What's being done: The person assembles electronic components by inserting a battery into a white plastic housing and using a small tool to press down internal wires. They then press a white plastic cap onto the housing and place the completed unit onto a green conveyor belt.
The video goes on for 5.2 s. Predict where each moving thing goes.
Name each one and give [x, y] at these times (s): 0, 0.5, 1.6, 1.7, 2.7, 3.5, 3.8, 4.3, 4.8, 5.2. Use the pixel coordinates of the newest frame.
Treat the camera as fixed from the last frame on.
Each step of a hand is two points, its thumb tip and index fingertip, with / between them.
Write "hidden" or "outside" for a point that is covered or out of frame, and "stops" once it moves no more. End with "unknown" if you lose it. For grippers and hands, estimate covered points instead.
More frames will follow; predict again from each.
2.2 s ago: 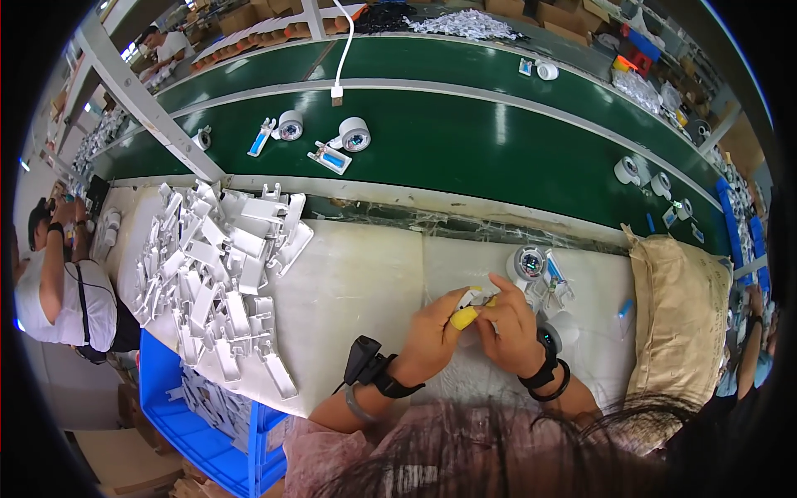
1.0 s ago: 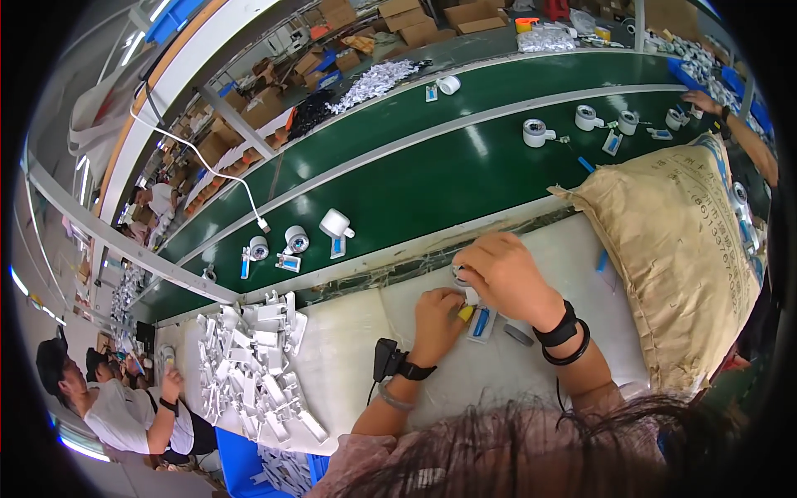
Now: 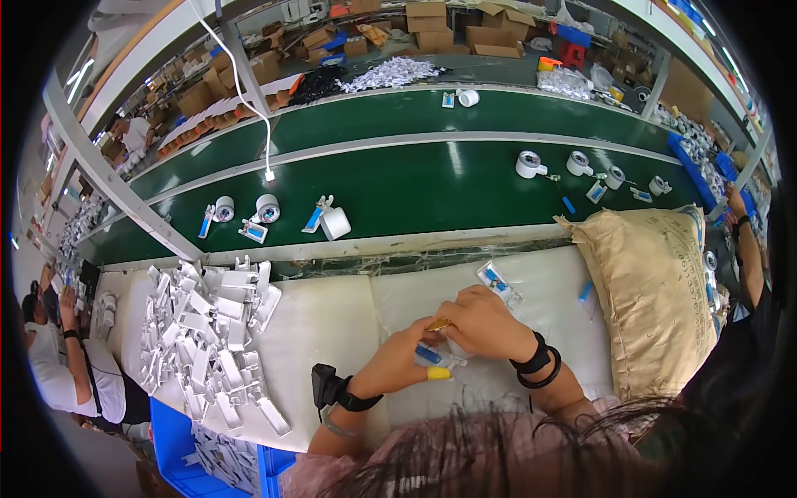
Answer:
white mini fan assembly with battery housing: [433, 354] [397, 347] [393, 327] [394, 330] [397, 323] [396, 324] [394, 327] [399, 326] [412, 325] [375, 227]
left hand: [443, 368]/[443, 322] [411, 360]/[411, 305] [399, 321]/[405, 303] [399, 320]/[404, 303] [405, 338]/[411, 308] [408, 342]/[414, 311] [412, 341]/[413, 309] [409, 334]/[413, 310] [402, 315]/[412, 305] [349, 235]/[343, 223]
right hand: [448, 327]/[444, 319] [428, 349]/[427, 332] [431, 324]/[432, 317] [431, 320]/[432, 315] [426, 329]/[421, 327] [425, 330]/[419, 330] [423, 330]/[420, 328] [423, 331]/[420, 329] [424, 322]/[425, 319] [464, 294]/[469, 285]

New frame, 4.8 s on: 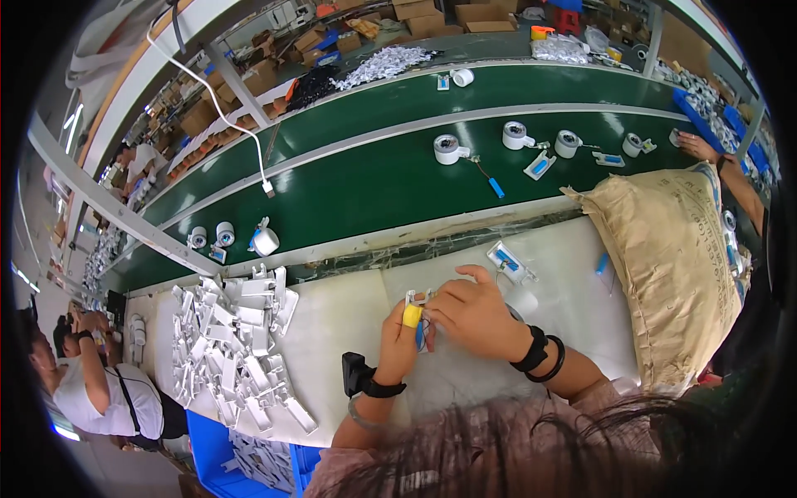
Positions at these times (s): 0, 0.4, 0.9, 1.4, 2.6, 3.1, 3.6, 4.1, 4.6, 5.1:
white mini fan assembly with battery housing: [418, 317] [380, 223] [338, 193] stops
white fan head with dangling blue battery: [447, 149] [447, 149] [447, 149] [462, 173] hidden hidden hidden hidden hidden hidden
white mini fan assembly with battery housing: [517, 137] [517, 137] [517, 137] [517, 137] [517, 137] [480, 148] [461, 256] [472, 286] [452, 281] [462, 308]
left hand: [415, 307]/[425, 295] [357, 233]/[351, 222] [425, 267]/[430, 260] [422, 270]/[428, 264] [426, 268]/[431, 262] [437, 267]/[441, 260] [457, 277]/[450, 243] [472, 294]/[458, 260] [427, 269]/[459, 255] [471, 298]/[477, 284]
right hand: [436, 312]/[436, 309] [474, 280]/[478, 271] [471, 199]/[482, 168] [468, 133]/[465, 145] [556, 166]/[553, 152] [501, 161]/[508, 144] [456, 227]/[447, 221] [482, 280]/[471, 266] [490, 269]/[487, 266] [483, 283]/[478, 277]

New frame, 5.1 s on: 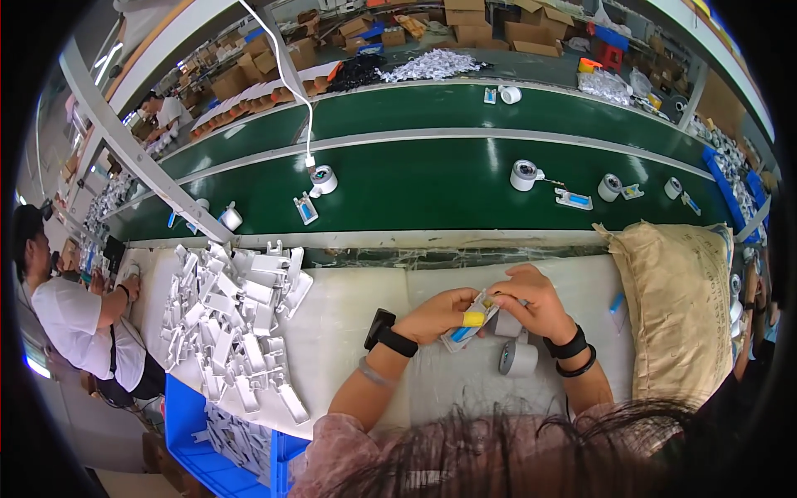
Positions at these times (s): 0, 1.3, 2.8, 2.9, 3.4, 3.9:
white mini fan assembly with battery housing: [473, 321] [460, 280] [483, 292] stops
left hand: [482, 313]/[490, 299] [464, 289]/[469, 276] [478, 307]/[482, 283] stops

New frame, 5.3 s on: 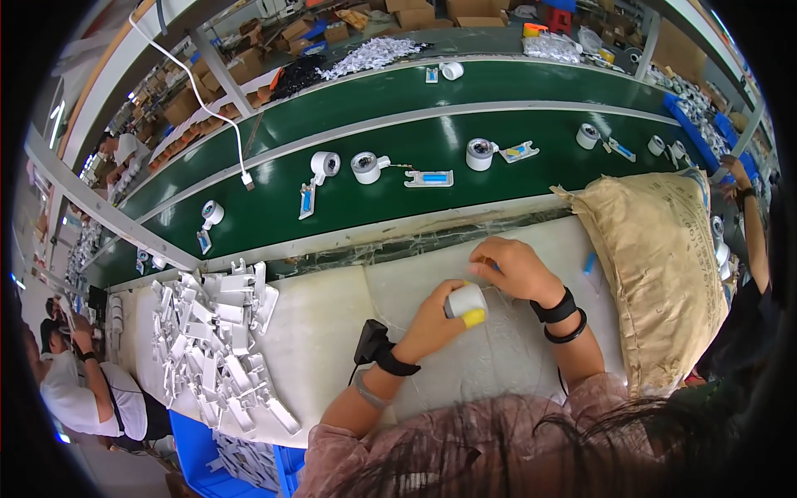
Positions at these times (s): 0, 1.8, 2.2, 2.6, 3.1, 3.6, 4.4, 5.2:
white mini fan assembly with battery housing: [466, 301] [426, 276] [420, 287] [434, 284] [441, 279] [443, 279] [447, 280] [312, 229]
left hand: [475, 314]/[468, 284] [435, 282]/[438, 263] [417, 268]/[422, 261] [436, 286]/[438, 266] [441, 296]/[440, 265] [442, 295]/[443, 267] [444, 290]/[446, 268] [276, 219]/[265, 214]
right hand: [476, 270]/[479, 263] [463, 295]/[461, 297] [459, 273]/[456, 266] [459, 281]/[455, 276] [460, 287]/[454, 284] [460, 285]/[455, 283] [460, 286]/[454, 283] [455, 267]/[453, 260]

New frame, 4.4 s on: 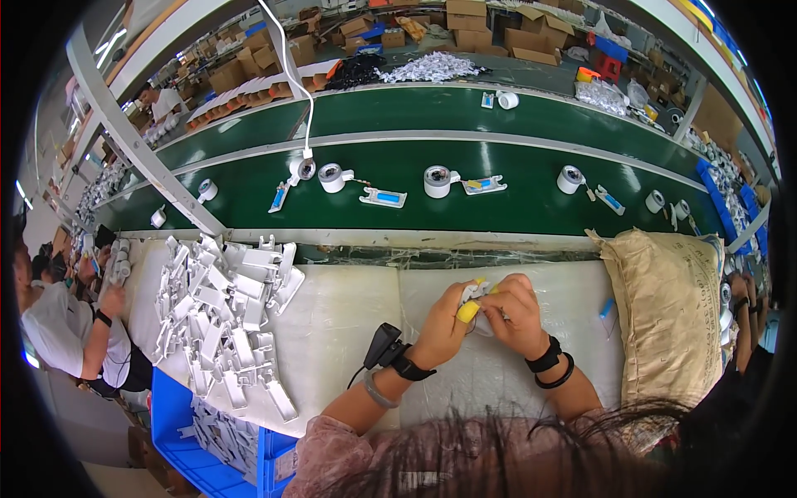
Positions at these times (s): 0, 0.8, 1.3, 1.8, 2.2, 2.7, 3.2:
white mini fan assembly with battery housing: [476, 298] [346, 223] [310, 191] stops
white mini fan assembly with battery housing: [333, 178] [333, 178] [342, 185] [358, 192] [401, 288] [402, 293] [412, 280]
left hand: [471, 308]/[477, 286] [314, 205]/[305, 197] [362, 184]/[350, 174] [355, 188]/[359, 179] [425, 258]/[435, 249] [420, 272]/[434, 259] [426, 257]/[436, 263]
right hand: [487, 306]/[484, 302] [485, 287]/[486, 280] [492, 288]/[490, 283] [494, 289]/[492, 284] [466, 292]/[460, 273] [437, 298]/[439, 302] [455, 300]/[447, 290]

